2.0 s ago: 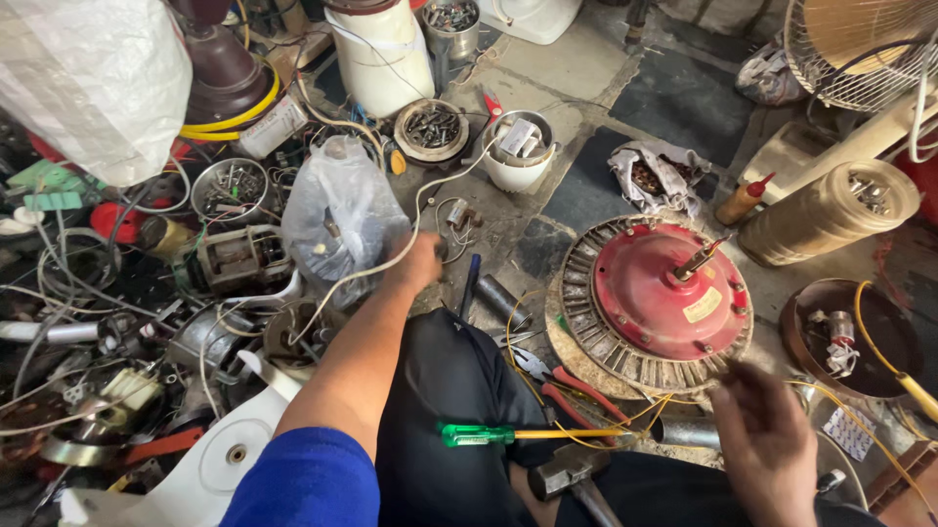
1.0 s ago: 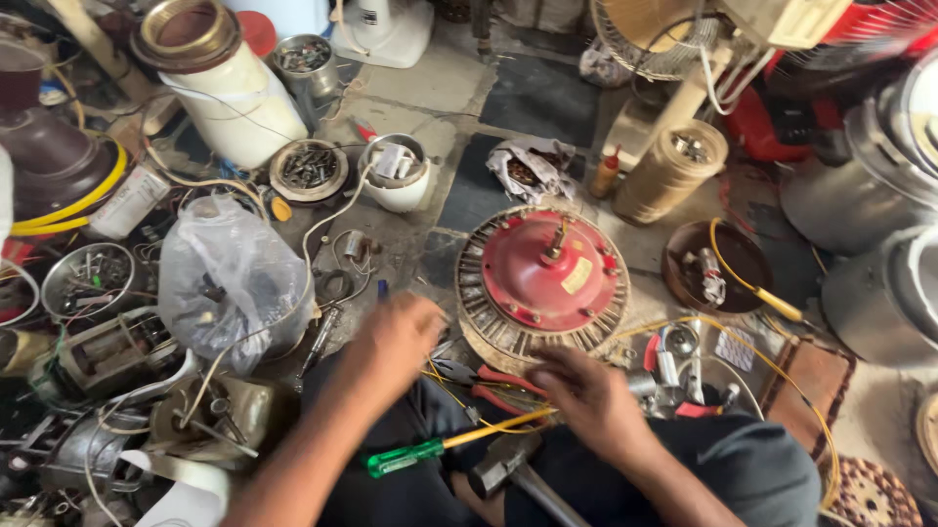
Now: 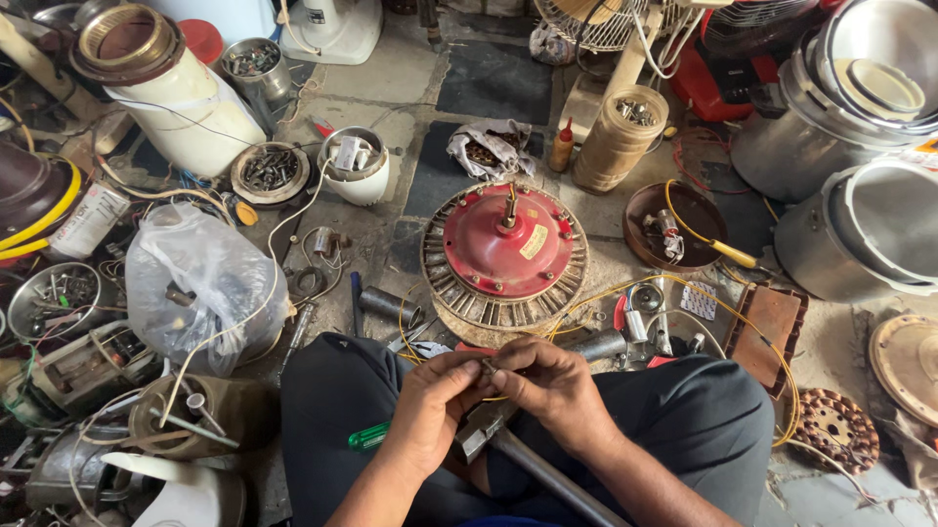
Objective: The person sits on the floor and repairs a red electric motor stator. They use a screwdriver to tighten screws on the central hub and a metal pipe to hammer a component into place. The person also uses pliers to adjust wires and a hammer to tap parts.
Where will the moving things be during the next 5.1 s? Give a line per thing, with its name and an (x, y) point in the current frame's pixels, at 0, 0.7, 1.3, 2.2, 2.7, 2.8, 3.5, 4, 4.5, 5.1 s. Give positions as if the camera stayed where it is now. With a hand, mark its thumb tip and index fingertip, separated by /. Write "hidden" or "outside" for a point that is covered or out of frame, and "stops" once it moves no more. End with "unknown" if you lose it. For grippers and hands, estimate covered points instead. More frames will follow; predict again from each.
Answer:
left hand: (469, 362)/(482, 357) (480, 361)/(480, 349) (470, 253)/(456, 228) (476, 252)/(453, 226) (476, 253)/(455, 225) (476, 254)/(455, 227) (457, 265)/(463, 233) (443, 262)/(454, 245) (394, 243)/(399, 222) (478, 241)/(460, 237)
right hand: (502, 380)/(500, 373) (500, 370)/(494, 350) (456, 228)/(452, 221) (453, 234)/(458, 224) (456, 235)/(454, 222) (456, 235)/(456, 223) (440, 233)/(453, 221) (441, 235)/(461, 225) (454, 238)/(462, 223) (545, 397)/(541, 378)

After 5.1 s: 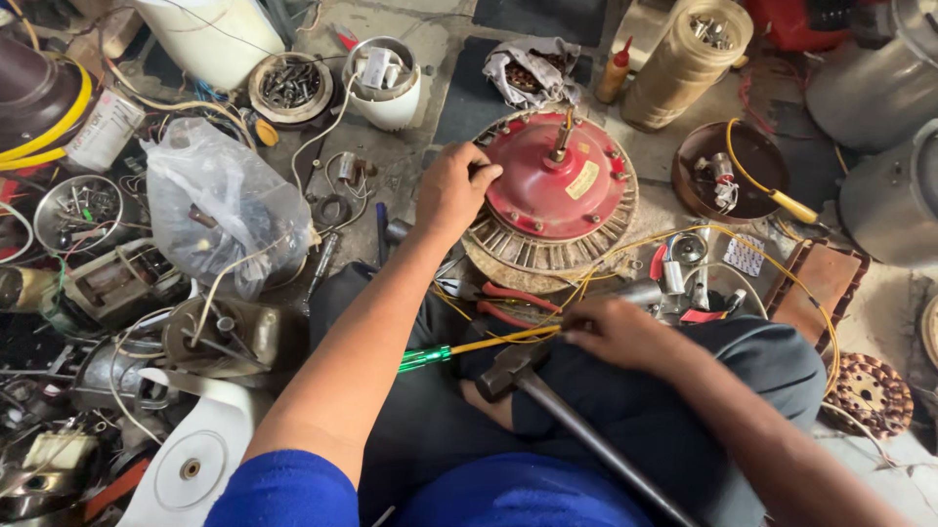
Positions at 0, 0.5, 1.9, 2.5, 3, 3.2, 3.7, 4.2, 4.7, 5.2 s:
red fan motor with central shaft: (547, 187) (580, 170) (545, 172) (556, 171) (556, 171) (556, 171) (553, 174) (547, 174) (563, 169) (565, 171)
red-handled pliers: (498, 300) (486, 288) (610, 247) (618, 315) (529, 327) (504, 298) stops
shiny steel pipe: (636, 294) (636, 294) (636, 294) (636, 294) (636, 294) (612, 304) (643, 282) (689, 116) (635, 176) (622, 178)
short dark steel pipe: (399, 231) (399, 231) (399, 231) (412, 234) (423, 236) (421, 232) (414, 221) stops
left hand: (499, 169)/(480, 163) (528, 164)/(526, 122) (495, 163)/(480, 152) (433, 176)/(435, 165) (402, 233)/(411, 215) (422, 209)/(415, 178) (581, 124)/(563, 107) (506, 152)/(478, 125) (578, 111)/(572, 93) (606, 95)/(588, 96)
right hand: (560, 338)/(557, 319) (500, 299)/(499, 270) (627, 275)/(608, 241) (607, 325)/(599, 314) (543, 304)/(542, 340) (653, 306)/(650, 296) (663, 305)/(677, 264) (676, 142)/(681, 122) (628, 188)/(639, 172) (613, 192)/(635, 172)

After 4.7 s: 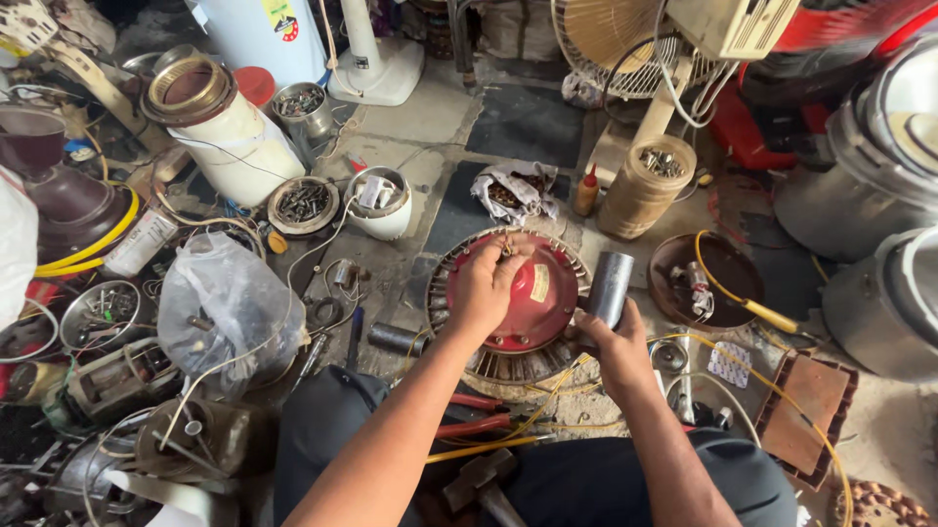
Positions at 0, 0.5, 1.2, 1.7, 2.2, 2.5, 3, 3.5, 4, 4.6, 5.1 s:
red fan motor with central shaft: (511, 302) (516, 302) (518, 302) (521, 304) (499, 301) (507, 304) (513, 302) (515, 301) (518, 292) (505, 302) (489, 306)
shiny steel pipe: (605, 296) (601, 296) (605, 289) (603, 294) (605, 249) (638, 303) (597, 298) (598, 295) (622, 288) (761, 280) (611, 295)
left hand: (522, 252)/(518, 237) (540, 241)/(528, 240) (532, 269)/(517, 248) (526, 265)/(516, 255) (486, 305)/(447, 262) (513, 282)/(498, 245) (536, 251)/(496, 256) (530, 227)/(521, 234) (477, 259)/(468, 246) (454, 287)/(444, 273) (493, 275)/(486, 245)
right hand: (580, 315)/(593, 299) (568, 317)/(591, 298) (572, 311)/(601, 294) (570, 314)/(598, 294) (590, 273)/(609, 249) (612, 304)/(623, 298) (564, 320)/(589, 297) (563, 318)/(585, 296) (603, 303)/(618, 288) (702, 249)/(717, 247) (591, 308)/(595, 303)

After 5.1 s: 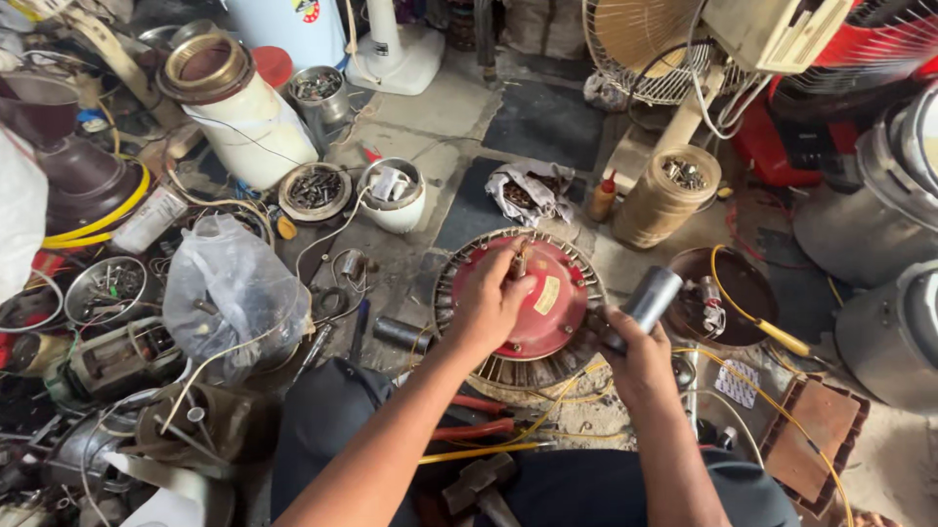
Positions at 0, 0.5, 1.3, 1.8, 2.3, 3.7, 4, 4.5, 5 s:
red fan motor with central shaft: (519, 306) (524, 303) (532, 297) (530, 302) (524, 301) (538, 296) stops
shiny steel pipe: (643, 306) (626, 300) (636, 309) (622, 305) (617, 304) (657, 326) (645, 329) (639, 342) (634, 356)
left hand: (525, 275)/(521, 244) (537, 257)/(525, 249) (517, 238)/(545, 236) (547, 261)/(544, 251) (559, 260)/(542, 243) (553, 258)/(534, 228) (558, 264)/(534, 233) (456, 272)/(460, 260) (476, 274)/(470, 268)
right hand: (620, 316)/(623, 312) (591, 316)/(606, 305) (604, 324)/(621, 316) (583, 323)/(601, 311) (581, 322)/(600, 308) (645, 325)/(661, 323) (628, 332)/(652, 311) (628, 308)/(642, 313) (555, 344)/(561, 336)

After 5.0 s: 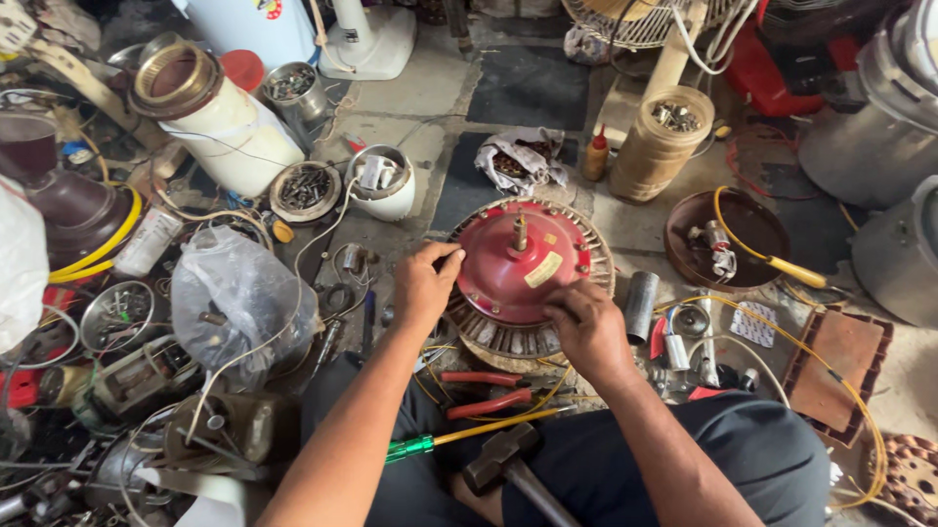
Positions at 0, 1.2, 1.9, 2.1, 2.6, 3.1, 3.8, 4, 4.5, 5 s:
red fan motor with central shaft: (523, 272) (523, 272) (513, 273) (512, 272) (509, 272) (500, 268) (539, 280) stops
left hand: (461, 254)/(454, 249) (517, 232)/(515, 221) (516, 227)/(512, 215) (513, 229)/(514, 211) (516, 231)/(512, 217) (512, 224)/(508, 212) (556, 252)/(530, 202) (553, 252)/(526, 205) (551, 247)/(524, 204) (544, 247)/(522, 206)
right hand: (547, 311)/(552, 302) (540, 315)/(554, 301) (543, 214)/(542, 202) (546, 216)/(543, 201) (541, 215)/(543, 203) (559, 221)/(551, 192) (561, 397)/(563, 385) (523, 406)/(508, 383) (453, 425)/(462, 393) (488, 370)/(483, 346)

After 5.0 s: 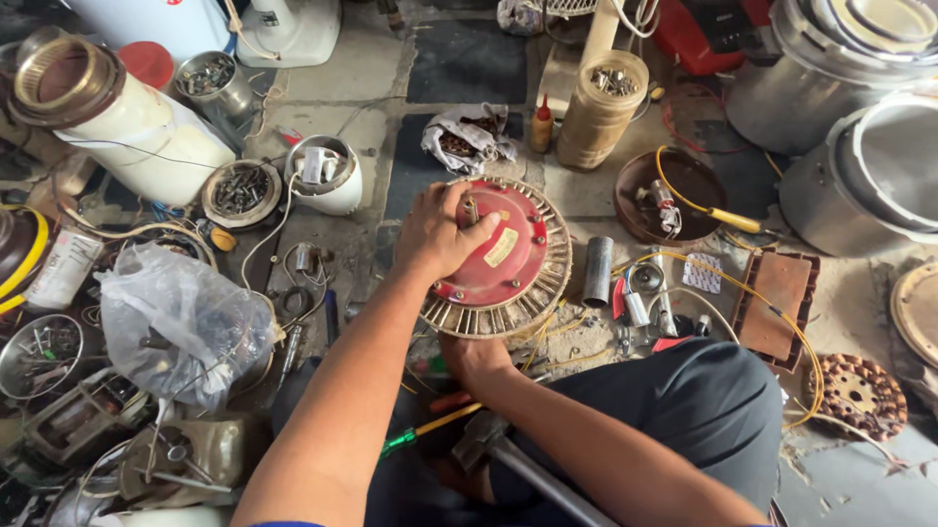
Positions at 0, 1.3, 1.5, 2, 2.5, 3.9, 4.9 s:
short green-handled screwdriver with yellow shaft: (435, 365) (602, 331) (600, 328) (599, 317) (593, 307) (608, 292) (602, 288)
left hand: (494, 221)/(467, 182) (489, 222)/(472, 184) (489, 224)/(475, 184) (487, 222)/(472, 185) (489, 221)/(474, 186) (452, 246)/(418, 229) (469, 218)/(473, 201)
right hand: (454, 352)/(446, 329) (618, 361)/(611, 322) (617, 357)/(611, 322) (604, 337)/(603, 314) (603, 319)/(594, 305) (609, 309)/(613, 288) (603, 304)/(603, 283)

